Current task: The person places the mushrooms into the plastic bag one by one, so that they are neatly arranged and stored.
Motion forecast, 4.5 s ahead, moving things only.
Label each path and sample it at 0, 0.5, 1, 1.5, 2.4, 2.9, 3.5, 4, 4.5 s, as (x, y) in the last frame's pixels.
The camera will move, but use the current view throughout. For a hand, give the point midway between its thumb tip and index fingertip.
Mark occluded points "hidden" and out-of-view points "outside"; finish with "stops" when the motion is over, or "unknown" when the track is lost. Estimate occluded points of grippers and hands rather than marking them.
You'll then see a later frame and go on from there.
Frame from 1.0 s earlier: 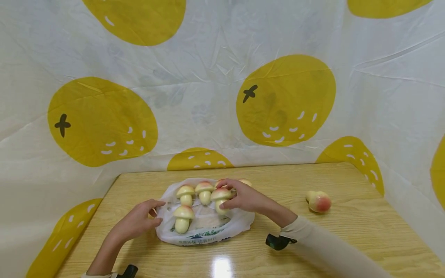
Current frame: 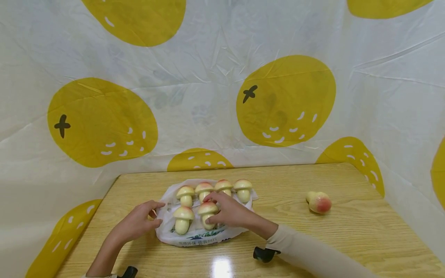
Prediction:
right hand: (208, 213) (207, 212) (209, 213) (219, 211) (249, 198) (268, 192) (288, 191) (301, 193) (317, 191)

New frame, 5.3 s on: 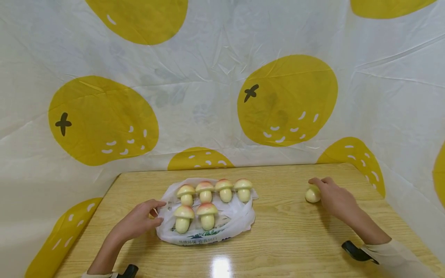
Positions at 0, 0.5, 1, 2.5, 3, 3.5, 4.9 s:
pale yellow mushroom with red-tipped cap: (314, 194) (312, 192) (309, 191) (272, 189) (255, 193) (239, 197) hidden
right hand: (321, 188) (313, 189) (311, 188) (273, 187) (256, 191) (240, 197) unknown

